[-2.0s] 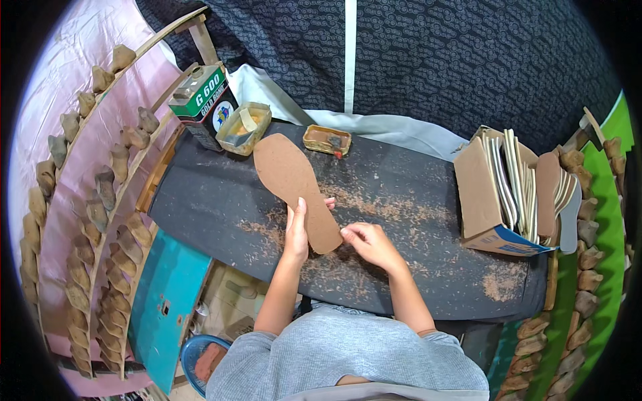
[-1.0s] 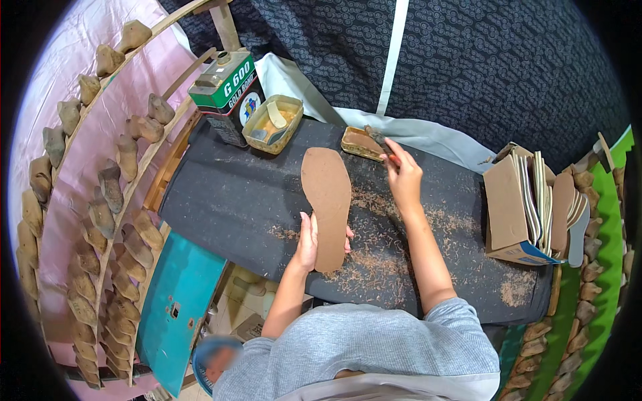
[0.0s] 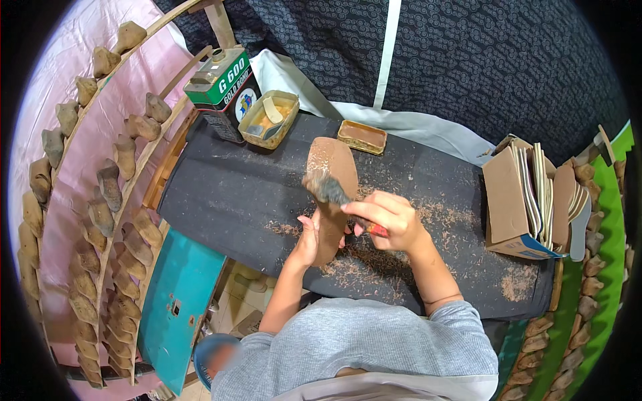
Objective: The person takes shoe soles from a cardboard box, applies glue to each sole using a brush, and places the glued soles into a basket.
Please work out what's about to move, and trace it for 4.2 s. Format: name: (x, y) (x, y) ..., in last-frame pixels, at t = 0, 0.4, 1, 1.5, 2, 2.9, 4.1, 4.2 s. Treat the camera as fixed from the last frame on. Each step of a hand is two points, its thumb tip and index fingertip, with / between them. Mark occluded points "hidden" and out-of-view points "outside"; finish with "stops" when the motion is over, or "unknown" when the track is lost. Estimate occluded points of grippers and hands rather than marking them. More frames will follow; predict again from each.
brown shoe sole: (332, 198) (332, 199) (310, 195) (310, 194) (288, 188) (271, 188) (263, 191) (263, 190)
red-handled glue brush: (347, 206) (346, 204) (339, 226) (339, 225) (331, 232) (334, 240) (349, 249) (350, 249)
left hand: (296, 215)/(340, 201) (292, 215)/(341, 201) (268, 216)/(314, 192) (268, 215)/(321, 196) (251, 207)/(297, 180) (246, 202)/(288, 179) (244, 199)/(285, 186) (244, 200)/(286, 186)
right hand: (358, 225)/(350, 207) (354, 222)/(347, 204) (351, 245)/(341, 228) (351, 241)/(344, 222) (344, 252)/(332, 235) (348, 257)/(334, 243) (360, 263)/(350, 247) (361, 262)/(351, 246)

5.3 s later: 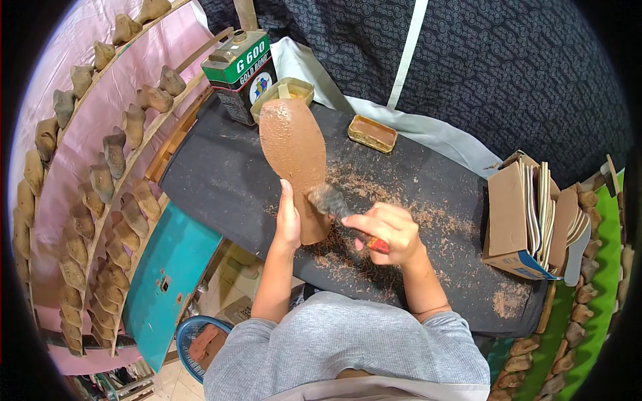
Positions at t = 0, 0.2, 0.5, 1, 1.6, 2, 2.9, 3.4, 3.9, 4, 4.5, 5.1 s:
brown shoe sole: (299, 168) (311, 172) (320, 180) (336, 186) (334, 184) (326, 182) (316, 182) (331, 188) (310, 181) (318, 182) (296, 178) (284, 174)
red-handled glue brush: (348, 219) (359, 214) (363, 200) (385, 170) (374, 168) (376, 176) (368, 199) (381, 170) (358, 194) (358, 175) (341, 194) (330, 204)
left hand: (277, 181)/(315, 176) (288, 182)/(326, 183) (301, 188)/(339, 198) (312, 194)/(345, 206) (311, 193)/(339, 204) (306, 192)/(337, 203) (298, 187)/(333, 198) (307, 195)/(344, 209) (292, 187)/(330, 194) (297, 187)/(335, 197) (278, 183)/(317, 189) (260, 180)/(300, 179)
right hand: (355, 236)/(352, 217) (361, 232)/(359, 214) (367, 223)/(364, 203) (386, 189)/(387, 171) (374, 188)/(374, 164) (383, 189)/(380, 171) (376, 213)/(371, 194) (385, 188)/(382, 169) (369, 209)/(357, 190) (369, 193)/(360, 175) (355, 213)/(341, 192) (339, 227)/(328, 208)

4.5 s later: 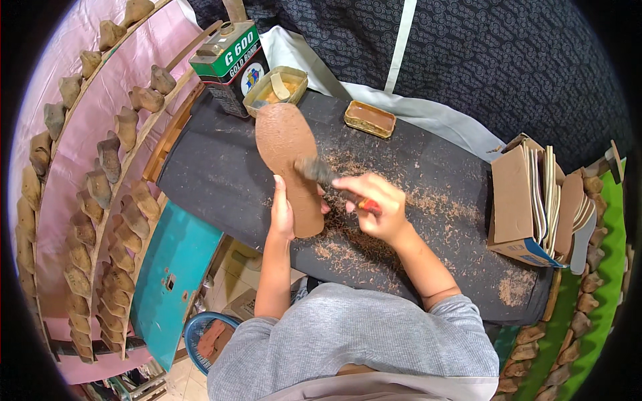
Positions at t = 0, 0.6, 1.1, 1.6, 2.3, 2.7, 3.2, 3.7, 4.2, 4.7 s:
brown shoe sole: (292, 168) (279, 165) (263, 164) (256, 167) (258, 165) (258, 160) (275, 158) (278, 157) (284, 158) (278, 161)
red-handled glue brush: (338, 184) (327, 196) (323, 218) (325, 228) (333, 220) (337, 217) (349, 215) (347, 212) (345, 210) (343, 218)
left hand: (274, 175)/(315, 179) (255, 174)/(296, 170) (245, 176)/(289, 167) (240, 179)/(285, 167) (243, 175)/(286, 163) (241, 173)/(286, 161) (256, 169)/(300, 159) (259, 169)/(306, 163) (264, 169)/(311, 168) (259, 169)/(306, 168)
right hand: (354, 204)/(337, 183) (338, 218)/(325, 200) (332, 239)/(321, 221) (334, 251)/(324, 235) (342, 237)/(334, 221) (348, 238)/(341, 221) (352, 235)/(348, 215) (353, 230)/(346, 213) (354, 230)/(343, 210) (350, 235)/(342, 217)

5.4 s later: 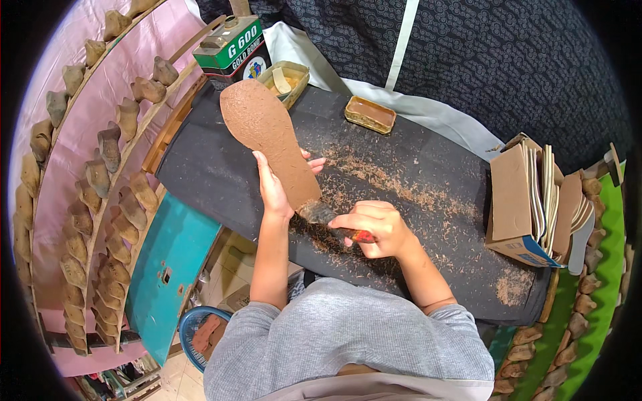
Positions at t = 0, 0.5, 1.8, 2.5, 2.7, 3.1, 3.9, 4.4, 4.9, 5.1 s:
brown shoe sole: (273, 145) (264, 139) (299, 163) (320, 172) (323, 185) (313, 213) (244, 340) (208, 364) (200, 357) (210, 353)
red-handled glue brush: (337, 222) (345, 212) (381, 120) (375, 122) stops
left hand: (253, 152)/(298, 147) (246, 147)/(291, 140) (281, 169)/(324, 173) (300, 178)/(334, 180) (301, 194)/(333, 193) (316, 251)/(299, 226) (268, 362)/(260, 352) (226, 383)/(220, 378) (218, 372)/(217, 370) (225, 365)/(219, 363)
right hand: (350, 236)/(337, 219) (355, 232)/(345, 214) (386, 131)/(383, 118) (376, 161)/(381, 147) (338, 172)/(342, 156) (326, 205)/(325, 184) (240, 342)/(233, 327) (203, 363)/(194, 349) (192, 356)/(190, 349) (204, 350)/(198, 343)

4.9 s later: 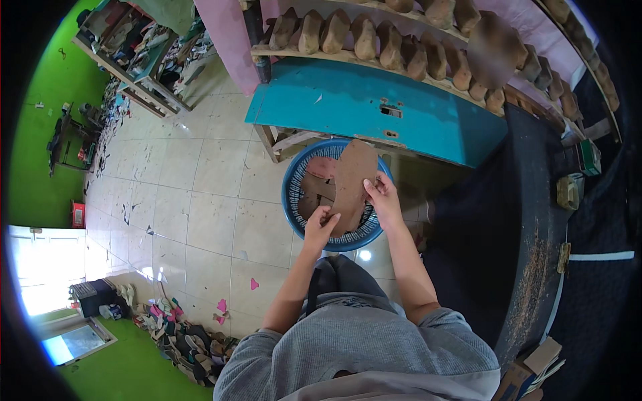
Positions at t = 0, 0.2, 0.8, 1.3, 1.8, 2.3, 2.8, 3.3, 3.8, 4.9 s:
brown shoe sole: (352, 186) (344, 191) (330, 209) (329, 212) (338, 199) stops
left hand: (339, 216)/(335, 211) (339, 216)/(330, 206) (311, 204)/(304, 197) (305, 206)/(304, 202) (344, 200)/(342, 198) (440, 276)/(438, 273) (481, 354)/(479, 352) (500, 370)/(498, 367) (522, 380)/(521, 377) (515, 374)/(514, 372)
right hand: (365, 181)/(366, 173) (352, 186)/(354, 175) (338, 209)/(338, 200) (350, 217)/(353, 212) (401, 218)/(401, 216) (467, 333)/(457, 332) (475, 393)/(472, 391) (494, 400)/(493, 400) outside outside

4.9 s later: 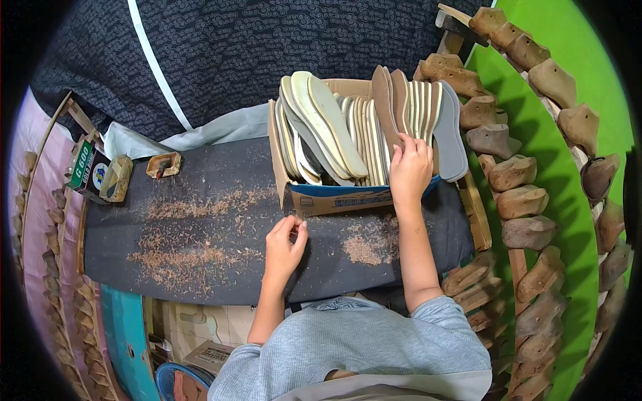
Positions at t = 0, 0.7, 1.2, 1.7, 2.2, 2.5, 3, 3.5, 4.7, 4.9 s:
red-handled glue brush: (162, 168) (162, 168) (162, 168) (162, 168) (162, 168) (162, 168) (166, 166) (114, 213) (115, 248) (111, 240)
brown shoe sole: hidden (397, 106) (393, 104) (220, 178) (137, 227) (138, 229) (130, 241) (131, 235) (119, 230) (119, 227)
brown shoe sole: (384, 108) (382, 123) stops
left hand: (304, 224)/(300, 227) (299, 231)/(295, 235) (297, 236)/(294, 240) (209, 239)/(220, 219) (129, 236)/(135, 224) (125, 237)/(142, 225) (118, 249)/(131, 235) (115, 245)/(129, 228) (100, 250)/(114, 224) (97, 249)/(112, 221)
right hand: (398, 149)/(402, 136) (396, 152)/(401, 147) (400, 142)/(407, 135) (254, 223)/(253, 212) (182, 234)/(183, 226) (177, 192)/(184, 191) (168, 169)/(167, 160) (127, 220)/(110, 208) (126, 256)/(110, 246) (125, 251)/(108, 240)

